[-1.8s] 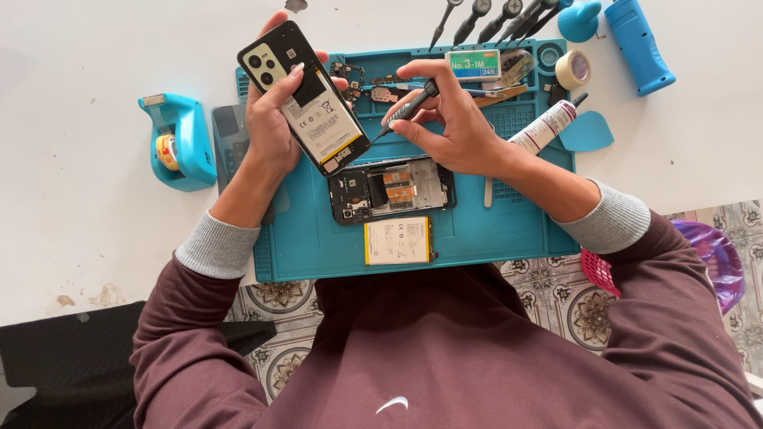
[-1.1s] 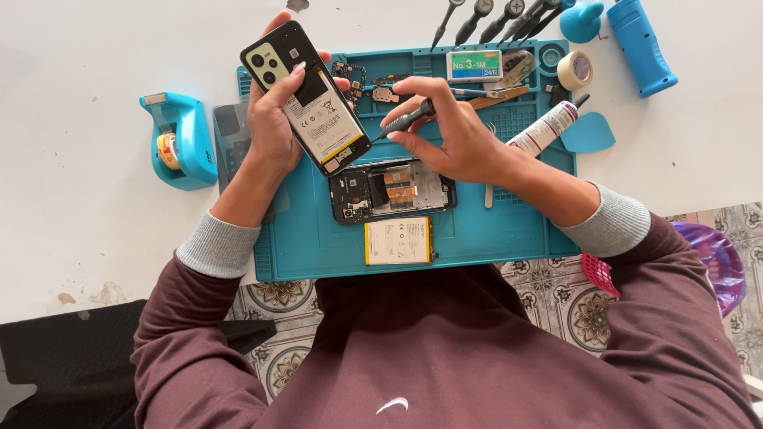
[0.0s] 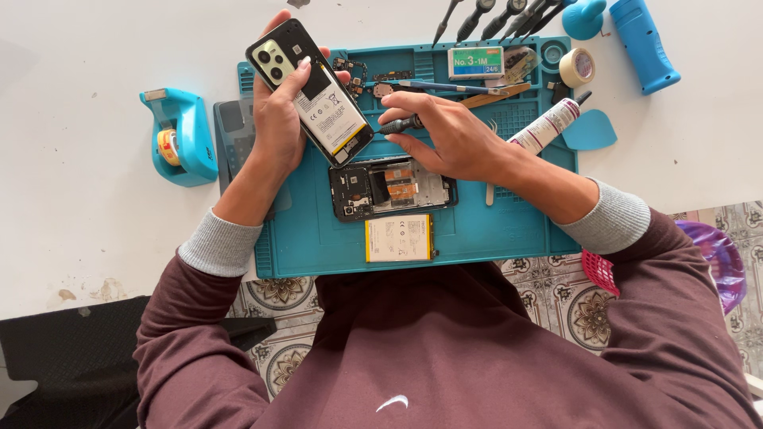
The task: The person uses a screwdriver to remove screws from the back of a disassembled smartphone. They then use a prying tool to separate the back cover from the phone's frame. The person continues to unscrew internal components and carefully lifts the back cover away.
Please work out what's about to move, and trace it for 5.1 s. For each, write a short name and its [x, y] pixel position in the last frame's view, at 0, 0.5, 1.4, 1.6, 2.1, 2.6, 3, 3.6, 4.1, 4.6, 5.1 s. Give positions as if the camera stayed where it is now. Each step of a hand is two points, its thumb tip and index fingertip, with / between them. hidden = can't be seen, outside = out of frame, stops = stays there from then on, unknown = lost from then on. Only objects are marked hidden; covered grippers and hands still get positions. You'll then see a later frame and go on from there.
black smartphone with exposed battery: [310, 93] [309, 93] [336, 94] [336, 94] [332, 93] [329, 92] [325, 94] [328, 93] [334, 96] stops
dark precision screwdriver: [403, 124] [401, 122] [421, 129] [416, 131] [415, 132] [418, 130] [407, 134] [424, 130] [425, 114] [419, 115] [427, 125]
left hand: [303, 67]/[282, 15] [303, 68]/[282, 16] [333, 72]/[317, 27] [331, 71]/[314, 26] [329, 70]/[310, 21] [326, 69]/[309, 22] [321, 70]/[305, 25] [325, 69]/[316, 33] stops
right hand: [392, 142]/[389, 103] [391, 141]/[388, 100] [424, 143]/[402, 125] [423, 143]/[396, 125] [421, 152]/[396, 130] [422, 148]/[392, 127] [410, 144]/[413, 131] [421, 144]/[407, 130] [405, 130]/[425, 93] [419, 122]/[418, 100] [415, 141]/[435, 115]

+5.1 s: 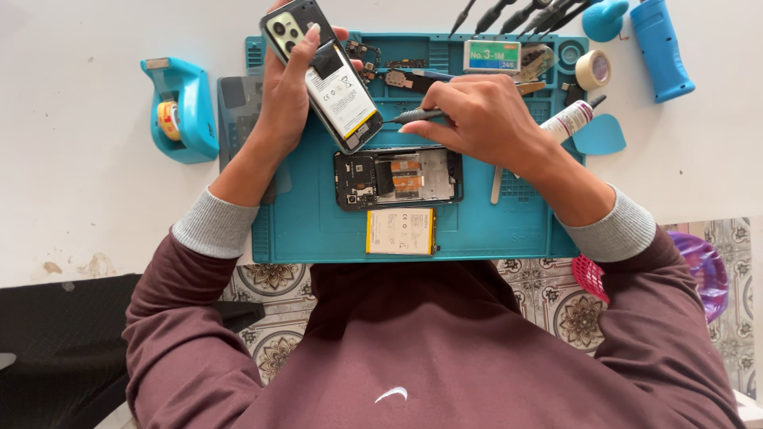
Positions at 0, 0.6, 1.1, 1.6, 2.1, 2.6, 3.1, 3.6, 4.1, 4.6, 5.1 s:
dark precision screwdriver: [420, 116] [421, 117] [422, 113] [423, 114] [422, 113] [419, 111] [444, 88] [447, 102] [446, 102] [446, 106] [425, 114]
left hand: [312, 38]/outside [309, 41]/[304, 3] [309, 37]/outside [309, 35]/outside [308, 30]/outside [307, 31]/outside [311, 31]/outside [311, 34]/outside [311, 34]/outside [313, 33]/outside [323, 35]/[325, 15]
right hand: [406, 132]/[429, 106] [408, 132]/[427, 112] [413, 131]/[410, 105] [406, 133]/[426, 113] [405, 130]/[411, 107] [409, 133]/[411, 97] [432, 98]/[439, 80] [441, 111]/[446, 96] [437, 112]/[442, 98] [433, 117]/[435, 102] [410, 125]/[410, 116]

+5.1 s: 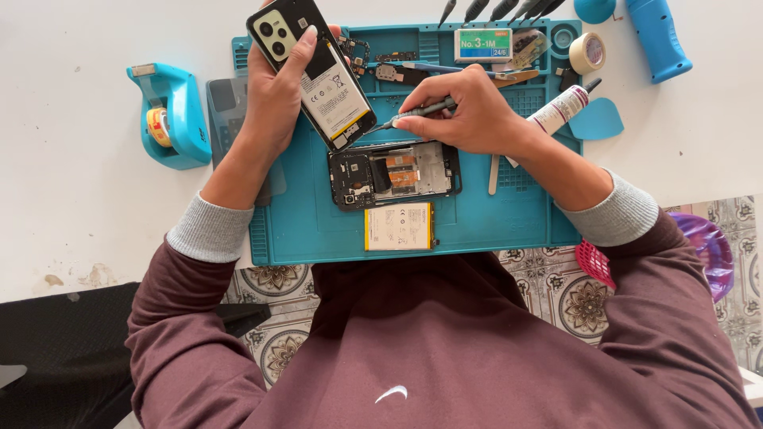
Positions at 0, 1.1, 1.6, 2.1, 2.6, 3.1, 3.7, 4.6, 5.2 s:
dark precision screwdriver: [417, 113] [435, 101] [438, 94] [438, 96] [435, 108] hidden hidden [402, 144] [410, 143]
left hand: [309, 40]/[310, 20] [323, 52]/[323, 37] [343, 76]/[328, 40] [341, 71]/[330, 42] [340, 67]/[333, 43] [337, 65]/[328, 44] [335, 65]/[328, 44] [329, 63]/[317, 32] [328, 60]/[311, 27]
right hand: [402, 126]/[403, 116] [418, 112]/[423, 101] [423, 104]/[427, 91] [422, 107]/[426, 96] [436, 119]/[431, 101] [431, 131]/[394, 114] [427, 128]/[397, 111] [403, 155]/[384, 138] [400, 152]/[410, 144]

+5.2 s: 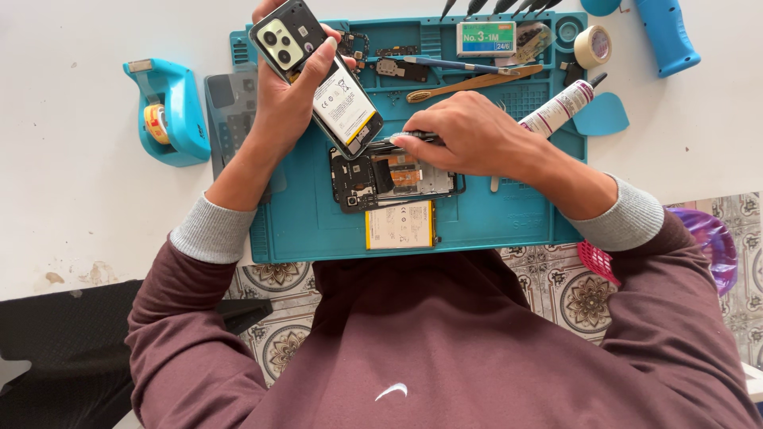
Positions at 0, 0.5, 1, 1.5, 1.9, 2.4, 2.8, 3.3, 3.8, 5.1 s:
black smartphone with exposed battery: [316, 79] [318, 78] [321, 78] [316, 80] [314, 80] [315, 80] [322, 74] [289, 83] [288, 30] [271, 5]
dark precision screwdriver: [411, 138] [407, 141] [410, 137] [404, 143] [407, 139] [412, 130] [405, 127] [410, 103] [400, 51] [402, 123]
left hand: [329, 53]/[311, 18] [329, 50]/outside [332, 48]/outside [327, 48]/[294, 7] [324, 49]/[289, 8] [331, 64]/[305, 12] [350, 94]/[347, 59] [293, 81]/[307, 52] [185, 4]/[292, 4] [177, 4]/outside
right hand: [402, 147]/[412, 139] [400, 153]/[404, 136] [403, 143]/[418, 132] [398, 155]/[395, 139] [392, 153]/[402, 133] [403, 139]/[410, 127] [399, 143]/[398, 119] [404, 117]/[425, 80] [405, 58]/[449, 6] [401, 134]/[431, 85]

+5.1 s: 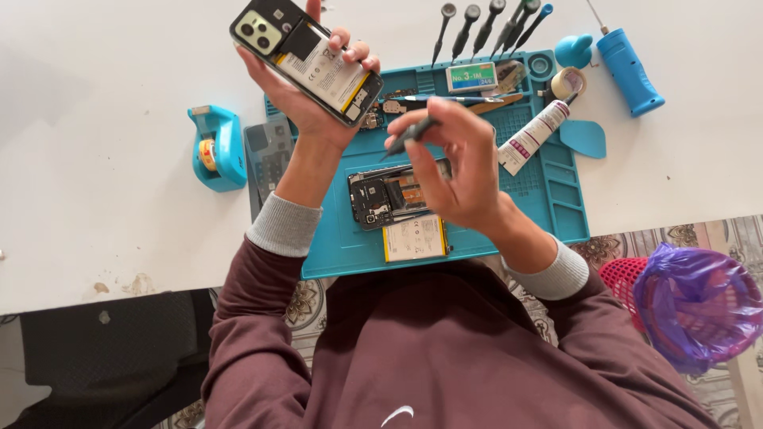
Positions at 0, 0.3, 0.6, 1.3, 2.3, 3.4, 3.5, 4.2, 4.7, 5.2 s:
black smartphone with exposed battery: [308, 57] [289, 63] [203, 58] [297, 72] [321, 88] [321, 86] [322, 88] [329, 87] stops
dark precision screwdriver: [409, 135] [426, 127] [424, 111] [453, 74] [388, 94] [385, 97] [383, 103] [400, 94] [390, 120] [380, 129]
left hand: [237, 57]/outside [216, 59]/[295, 24] [116, 85]/[151, 17] [215, 63]/[297, 43] [260, 85]/[337, 42] [263, 84]/[332, 44] [264, 84]/[337, 49] [269, 80]/[342, 48] [286, 43]/[352, 31] [281, 46]/[351, 39]
right hand: [409, 147]/[430, 102] [422, 139]/[455, 94] [420, 122]/[461, 69] [450, 84]/[478, 42] [382, 111]/[397, 70] [377, 115]/[395, 79] [377, 121]/[394, 87] [381, 110]/[412, 79] [371, 127]/[373, 118] [361, 148]/[381, 117]

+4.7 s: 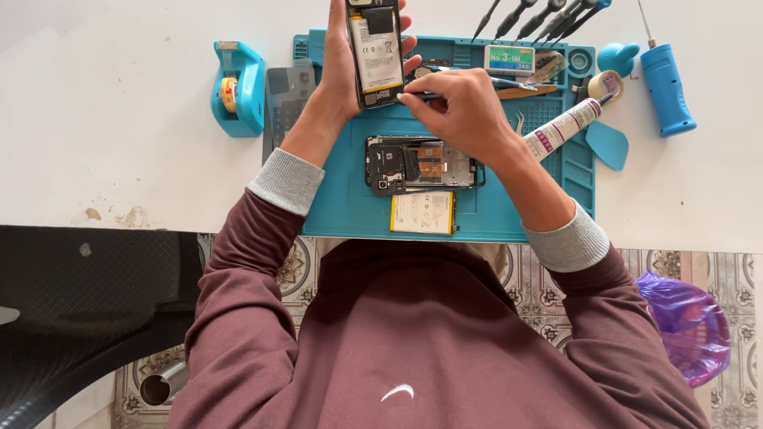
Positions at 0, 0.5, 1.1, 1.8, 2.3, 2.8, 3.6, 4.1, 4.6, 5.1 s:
black smartphone with exposed battery: [376, 45] [372, 49] [365, 48] [368, 54] [369, 53] [373, 57] [375, 60] stops
dark precision screwdriver: [424, 97] [413, 104] [410, 111] [410, 112] [415, 116] [409, 124] [414, 123] [424, 120] [418, 120] [414, 121]
left hand: outside outside/[399, 4] [315, 5]/[387, 7] [321, 14]/[387, 14] [322, 12]/[388, 16] [329, 18]/[393, 28] [333, 19]/[394, 28] [334, 21]/[394, 31] [373, 53]/[399, 32] [377, 66]/[384, 47]
right hand: [405, 100]/[408, 92] [390, 121]/[416, 92] [393, 120]/[420, 113] [393, 141]/[416, 83] [398, 126]/[407, 110] [403, 129]/[403, 115] [409, 130]/[417, 110] [396, 115]/[410, 72] [395, 129]/[427, 125] [404, 120]/[421, 115]

